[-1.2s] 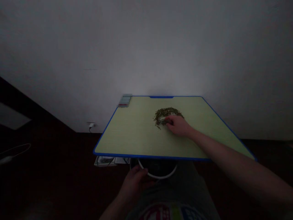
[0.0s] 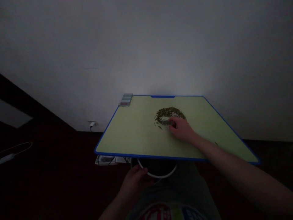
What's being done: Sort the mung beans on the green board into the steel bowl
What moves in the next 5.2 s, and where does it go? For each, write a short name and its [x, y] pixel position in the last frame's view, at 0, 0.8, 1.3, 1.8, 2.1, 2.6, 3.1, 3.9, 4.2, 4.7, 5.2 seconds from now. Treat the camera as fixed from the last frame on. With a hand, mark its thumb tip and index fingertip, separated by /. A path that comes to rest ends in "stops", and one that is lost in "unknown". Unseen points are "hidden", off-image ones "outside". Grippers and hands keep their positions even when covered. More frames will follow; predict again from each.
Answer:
clear plastic protractor: [166, 124] [165, 123] [165, 122] [162, 121] [159, 120] [156, 128] [153, 138] [154, 145] stops
steel bowl with white grains: [157, 164] [156, 164] [156, 164] [155, 163] [154, 163] [153, 163] [153, 164] [153, 165] [154, 166] [180, 177] [188, 174]
left hand: [148, 168]/[149, 166] [147, 168]/[147, 166] [147, 167]/[147, 166] [146, 167]/[146, 165] [145, 167]/[145, 165] [144, 168]/[144, 166] [144, 168]/[144, 166] [144, 169]/[144, 166] [145, 169]/[144, 166] [166, 181]/[167, 175] unknown
right hand: [171, 126]/[168, 122] [170, 124]/[167, 121] [169, 124]/[166, 121] [167, 122]/[165, 118] [163, 120]/[160, 117] [160, 126]/[156, 123] [158, 136]/[153, 133] [160, 142]/[154, 139] stops

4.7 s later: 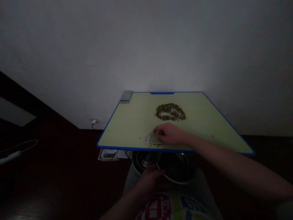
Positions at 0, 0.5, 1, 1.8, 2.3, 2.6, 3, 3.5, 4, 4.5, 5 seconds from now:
clear plastic protractor: [152, 139] [153, 139] [153, 139] [153, 138] [154, 139] [153, 143] [153, 145] [143, 134] [144, 144] [172, 122] [167, 120]
steel bowl with white grains: [176, 166] [184, 164] [191, 162] [188, 160] stops
steel bowl with mung beans: [146, 159] [146, 159] [146, 159] [149, 160] [149, 165] [154, 164] [153, 164] [146, 162] [146, 162] [150, 162] [149, 163]
right hand: [159, 136]/[154, 133] [159, 136]/[154, 133] [159, 136]/[154, 133] [159, 136]/[154, 133] [159, 137]/[154, 134] [160, 140]/[155, 137] [159, 143]/[153, 141] [148, 132]/[144, 129] [151, 144]/[144, 141] [177, 124]/[173, 120] [172, 121]/[169, 118]

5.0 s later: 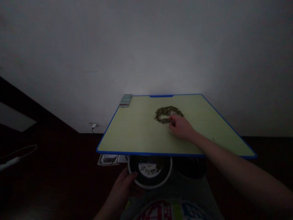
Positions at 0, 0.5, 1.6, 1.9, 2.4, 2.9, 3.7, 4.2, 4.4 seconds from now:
clear plastic protractor: [167, 123] [168, 119] [167, 120] [172, 120] [178, 121] [170, 119] [163, 125] [177, 128] [176, 130]
right hand: [171, 124]/[168, 121] [171, 119]/[169, 118] [172, 121]/[169, 118] [176, 121]/[174, 119] [180, 121]/[178, 118] [175, 120]/[173, 118] [170, 124]/[166, 122] [183, 128]/[180, 125] [183, 131]/[179, 129]

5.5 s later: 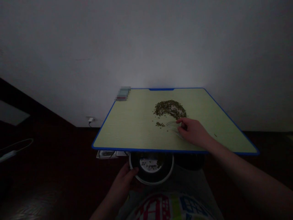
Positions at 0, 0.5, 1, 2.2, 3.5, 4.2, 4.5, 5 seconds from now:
clear plastic protractor: [173, 126] [172, 126] [170, 124] [167, 124] [159, 128] [153, 142] [155, 148] [162, 127]
right hand: [179, 127]/[176, 124] [178, 128]/[175, 124] [177, 126]/[173, 123] [174, 125]/[169, 122] [167, 127]/[162, 125] [161, 142]/[155, 139] [164, 147]/[156, 143] [168, 129]/[164, 125]

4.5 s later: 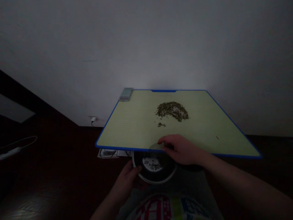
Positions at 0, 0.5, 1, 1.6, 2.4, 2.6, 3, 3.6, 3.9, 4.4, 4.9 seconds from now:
clear plastic protractor: [157, 149] [164, 128] [169, 127] [168, 127] [163, 125] [160, 125] [156, 138] [160, 148] [177, 133] [182, 126] [182, 127]
steel bowl with mung beans: [155, 164] [154, 164] [154, 164] [154, 164] [154, 164] [154, 164] [153, 164] [153, 164] [149, 164] [146, 162] [143, 162]
right hand: [166, 148]/[158, 144] [170, 130]/[166, 126] [176, 129]/[172, 125] [174, 128]/[170, 125] [170, 126]/[166, 122] [166, 125]/[161, 121] [162, 136]/[155, 132] [168, 147]/[159, 142] [184, 134]/[178, 129] [188, 129]/[184, 124] [189, 129]/[184, 125]

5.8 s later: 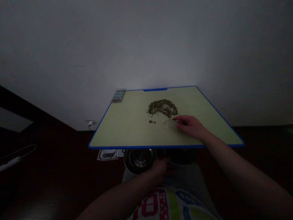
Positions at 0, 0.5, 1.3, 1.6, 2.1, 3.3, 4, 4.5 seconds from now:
clear plastic protractor: [170, 123] [171, 123] [166, 120] [164, 121] [163, 121] [160, 125] [154, 139] [156, 129]
steel bowl with white grains: [181, 155] [165, 163] [152, 164] [151, 163] [152, 162] [150, 162] [149, 159] [148, 159]
left hand: [171, 157]/[171, 156] [153, 171]/[154, 169] [142, 173]/[145, 169] [141, 172]/[144, 169] [142, 171]/[144, 169] [141, 170]/[144, 168] [140, 168]/[142, 166] [140, 167]/[143, 163]
right hand: [176, 125]/[172, 120] [176, 125]/[173, 120] [172, 120]/[169, 116] [170, 120]/[166, 116] [169, 121]/[164, 117] [166, 125]/[161, 121] [160, 138]/[153, 134] [162, 130]/[158, 127]

